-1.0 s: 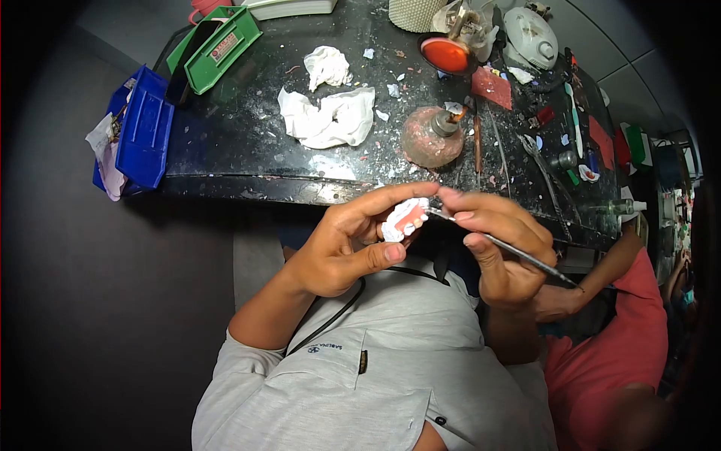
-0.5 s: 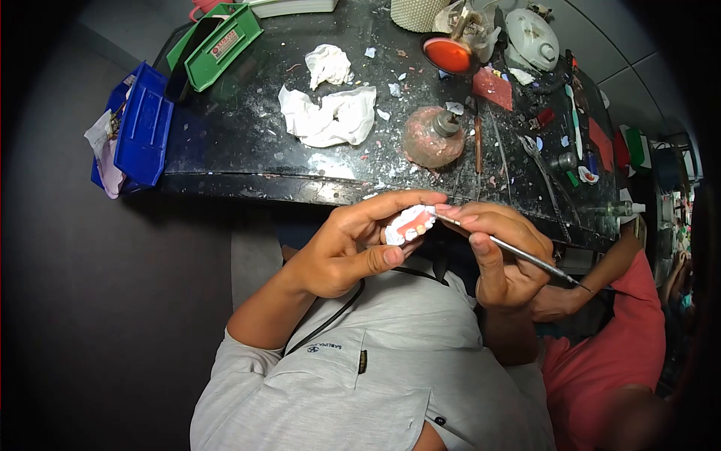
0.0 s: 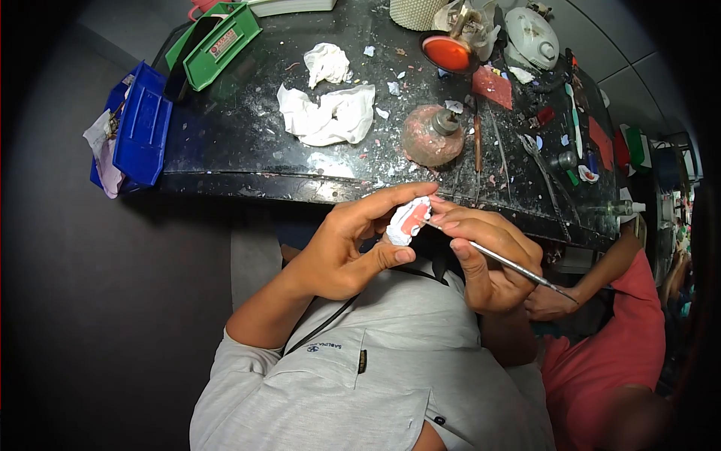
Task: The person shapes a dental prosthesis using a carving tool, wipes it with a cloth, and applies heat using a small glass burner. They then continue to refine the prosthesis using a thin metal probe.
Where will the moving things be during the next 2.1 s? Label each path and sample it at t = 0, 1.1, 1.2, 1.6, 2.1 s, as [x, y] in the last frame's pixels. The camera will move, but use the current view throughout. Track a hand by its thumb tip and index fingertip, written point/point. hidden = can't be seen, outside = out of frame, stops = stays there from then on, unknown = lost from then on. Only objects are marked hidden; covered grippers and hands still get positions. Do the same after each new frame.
white dental cast with pink wax prosthesis: [409, 220] [375, 162] [367, 153] [346, 121] [350, 103]
metal carving tool: [501, 259] [583, 194] [565, 173] [512, 145] [522, 149]
left hand: [416, 259]/[427, 188] [369, 172]/[379, 132] [357, 160]/[362, 121] [342, 133]/[332, 107] [355, 121]/[332, 91]
right hand: [454, 236]/[451, 223] [564, 183]/[551, 180] [544, 176]/[538, 186] [490, 173]/[515, 160] [428, 172]/[467, 122]

